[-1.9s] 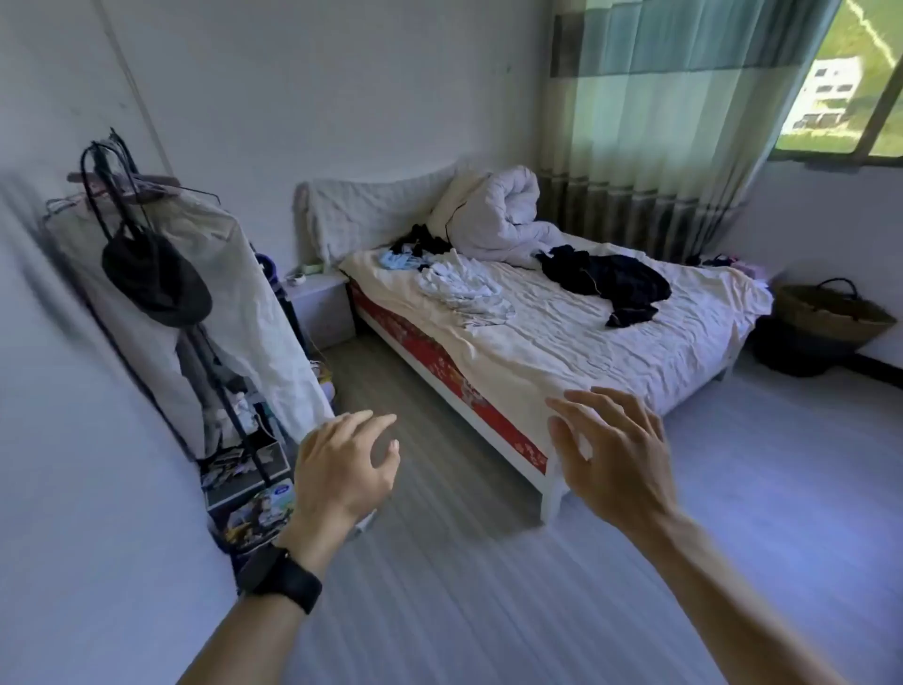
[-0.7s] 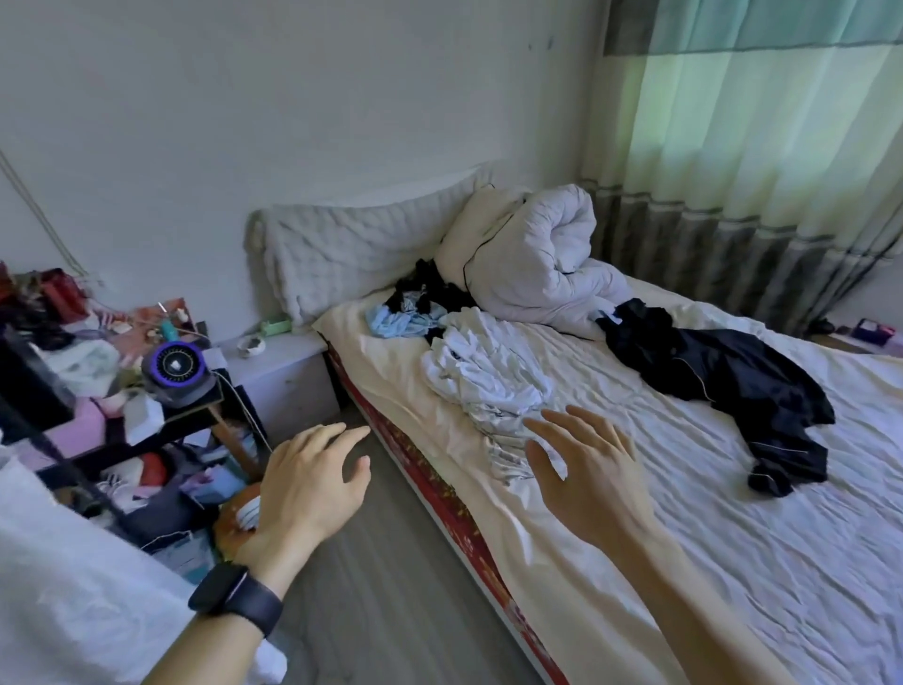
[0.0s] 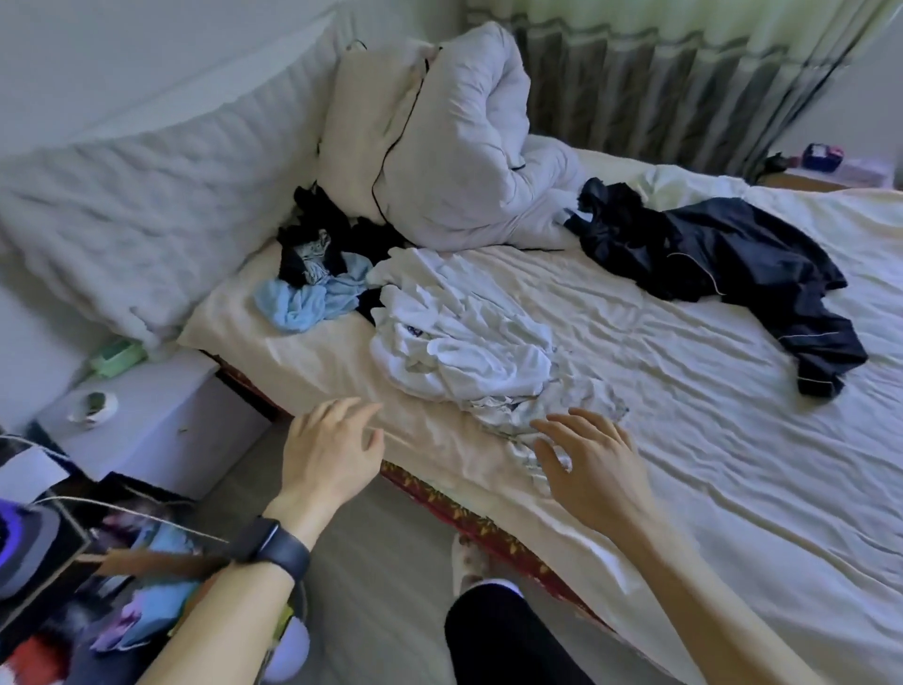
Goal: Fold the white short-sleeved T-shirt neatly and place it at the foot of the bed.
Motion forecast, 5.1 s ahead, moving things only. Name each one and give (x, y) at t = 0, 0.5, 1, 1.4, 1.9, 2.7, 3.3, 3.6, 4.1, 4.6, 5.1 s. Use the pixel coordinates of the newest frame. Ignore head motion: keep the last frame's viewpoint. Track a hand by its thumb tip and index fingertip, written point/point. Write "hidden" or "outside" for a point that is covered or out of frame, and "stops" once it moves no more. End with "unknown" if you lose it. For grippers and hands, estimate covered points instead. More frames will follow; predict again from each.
white T-shirt with bear print: (460, 354) (460, 354) (460, 354) (442, 337) (477, 228) (461, 254) (445, 236) (459, 226) (489, 222) (477, 217) (452, 214)
left hand: (377, 427)/(379, 398) (376, 354)/(385, 348) (402, 347)/(418, 322) (413, 323)/(421, 312) (455, 239)/(456, 239) (463, 138)/(465, 144) (482, 121)/(474, 113) (499, 94)/(509, 89) (504, 32)/(501, 44) (427, 105)/(430, 110) (411, 96)/(403, 96)
right hand: (541, 440)/(534, 429) (460, 360)/(459, 359) (429, 357)/(446, 340) (486, 316)/(483, 318) (558, 123)/(556, 121) (603, 153)/(621, 151) (511, 158)/(512, 175) (506, 102)/(507, 104) (515, 227)/(525, 236) (569, 85)/(561, 81) (557, 98)/(572, 91)

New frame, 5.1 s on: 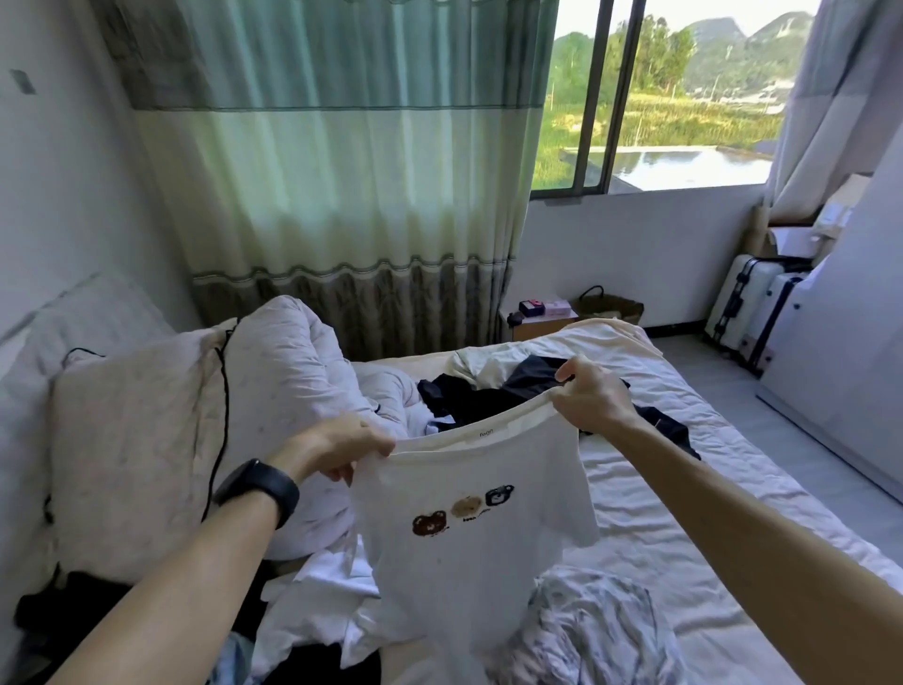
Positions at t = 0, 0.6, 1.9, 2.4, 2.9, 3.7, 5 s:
white T-shirt with bear print: (470, 544) (462, 583) outside outside outside outside (501, 639)
left hand: (394, 452)/(382, 456) (422, 486)/(409, 476) (495, 570)/(432, 581) outside outside (423, 562)/(391, 586) (417, 535)/(409, 540)
right hand: (557, 392)/(556, 379) (603, 412)/(582, 414) (781, 498)/(816, 526) (827, 517)/(820, 525) outside (679, 491)/(678, 485) (517, 506)/(520, 506)

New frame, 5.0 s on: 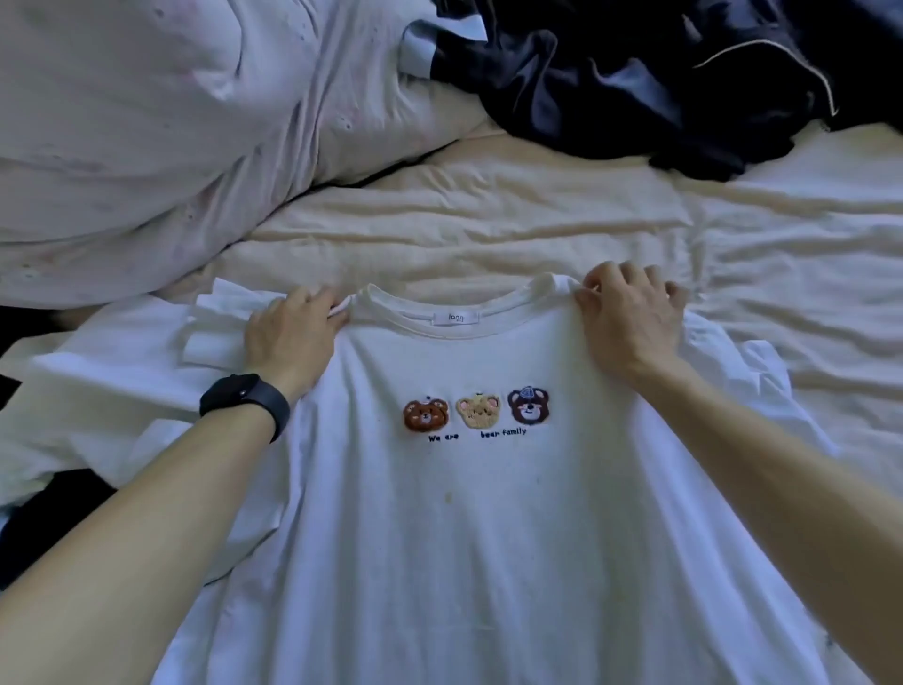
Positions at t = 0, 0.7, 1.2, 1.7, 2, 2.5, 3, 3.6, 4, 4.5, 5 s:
white T-shirt with bear print: (473, 523) (495, 590) (507, 675) outside outside outside outside outside (671, 664) (701, 661) (682, 668)
left hand: (340, 305)/(327, 308) outside outside outside outside outside outside/(550, 646) (757, 569)/(694, 490) (829, 414)/(805, 413) (881, 420)/(876, 401) (891, 397)/(852, 378)
right hand: (587, 284)/(593, 282) outside outside outside outside outside outside/(649, 644) (840, 502)/(819, 510) outside outside outside

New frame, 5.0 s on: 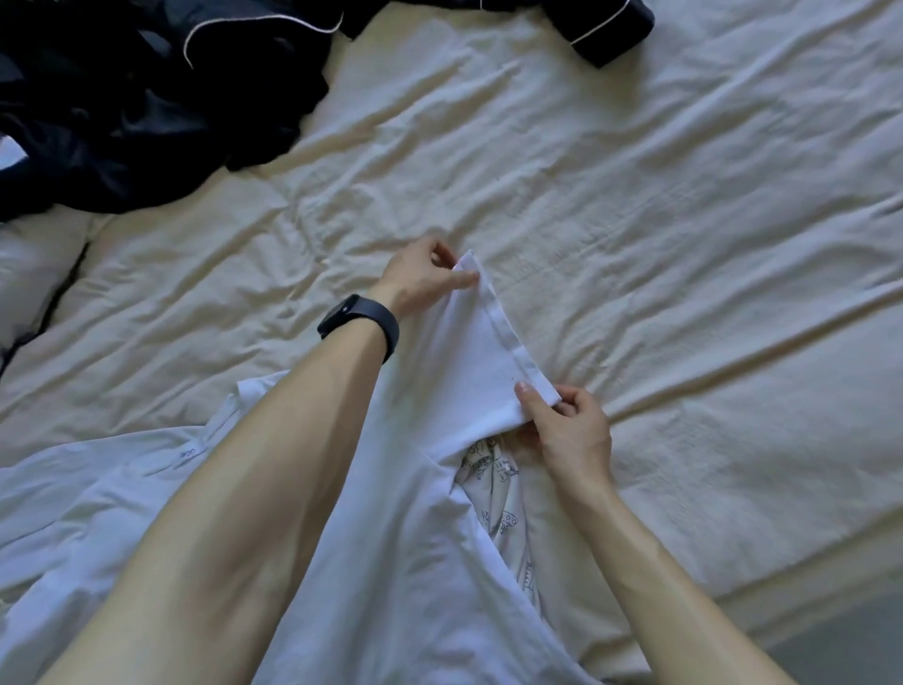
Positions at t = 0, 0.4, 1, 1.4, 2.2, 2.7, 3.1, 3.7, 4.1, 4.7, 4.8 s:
white T-shirt with bear print: (346, 579) (293, 647) (273, 662) (281, 636) (307, 629) (293, 620) (293, 620) outside outside outside outside
left hand: (473, 270)/(452, 266) (341, 287)/(336, 281) (254, 472)/(239, 435) (303, 386)/(307, 392) (270, 460)/(262, 454) (354, 544)/(292, 496) (318, 558)/(272, 503) (32, 670)/(42, 677) (23, 658)/(59, 653) outside outside
right hand: (515, 383)/(535, 393) (464, 422)/(478, 422) (389, 556)/(412, 552) (415, 499)/(424, 512) (357, 578)/(380, 583) (283, 474)/(280, 430) (293, 461)/(294, 406) outside/(13, 636) outside/(20, 625) outside outside

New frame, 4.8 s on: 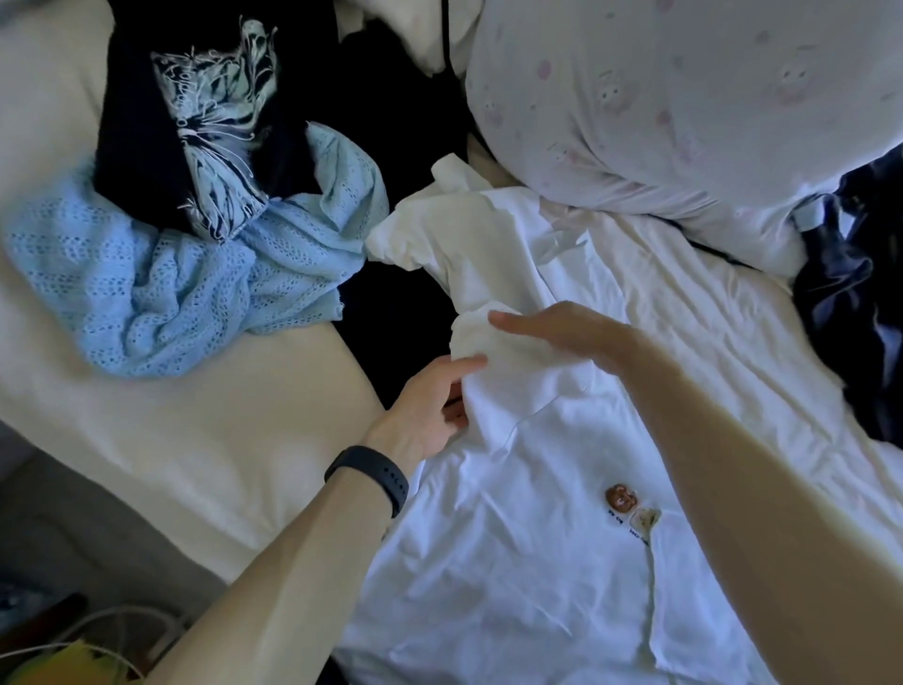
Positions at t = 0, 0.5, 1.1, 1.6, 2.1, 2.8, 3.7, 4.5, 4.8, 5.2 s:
white T-shirt with bear print: (536, 551) (531, 535) (551, 544) (581, 614) (577, 584) (587, 584) (577, 595) (562, 602) (560, 624) outside
left hand: (488, 362)/(486, 364) (449, 360)/(438, 361) (451, 340)/(448, 334) (508, 543)/(532, 510) (460, 445)/(479, 429) (491, 430)/(476, 418) (536, 530)/(559, 491) (335, 657)/(309, 651) outside outside
right hand: (488, 325)/(508, 342) (504, 273)/(512, 285) (554, 278)/(550, 268) (634, 513)/(646, 496) (600, 347)/(603, 364) (587, 352)/(596, 341) (542, 589)/(590, 570) outside outside outside

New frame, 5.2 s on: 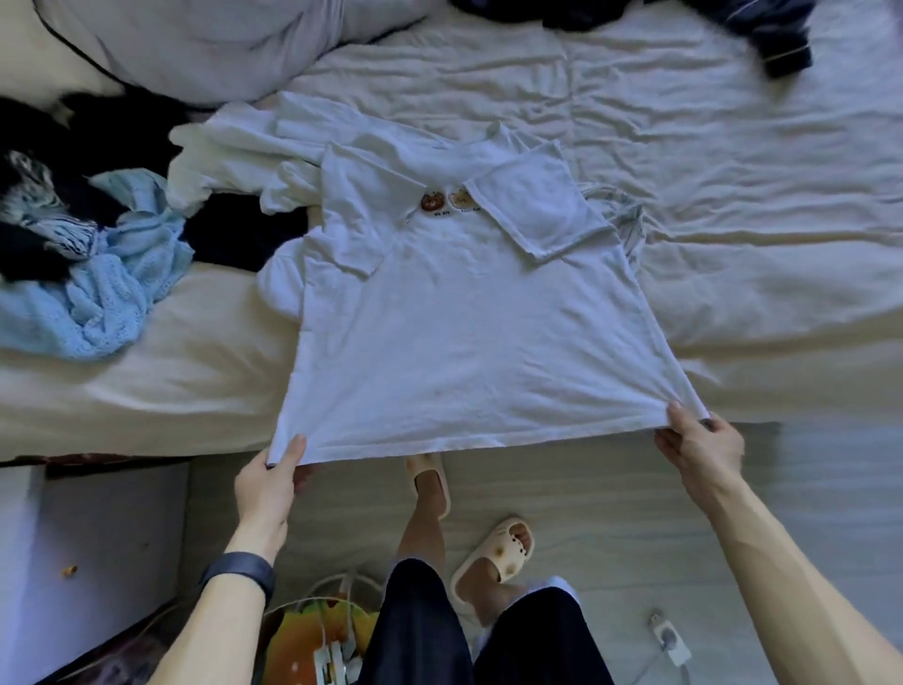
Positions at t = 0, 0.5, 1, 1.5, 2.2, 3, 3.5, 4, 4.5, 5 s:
white T-shirt with bear print: (466, 304) (488, 386) (476, 343) (465, 285) (470, 286) (473, 288) (472, 278) (470, 280) (469, 273) (471, 281)
left hand: (301, 436)/(300, 444) (256, 550)/(247, 549) (250, 445)/(246, 429) (294, 224)/(298, 220) (346, 214)/(340, 223) (400, 237)/(394, 228) (383, 207)/(372, 216) (388, 218)/(384, 210) (385, 211)/(379, 202) (394, 205)/(383, 204)
right hand: (674, 403)/(677, 407) (766, 520)/(781, 545) (722, 427)/(732, 404) (619, 208)/(623, 196) (578, 209)/(581, 213) (545, 209)/(547, 202) (558, 192)/(562, 196) (521, 193)/(521, 189) (522, 197)/(521, 190) (533, 191)/(538, 193)

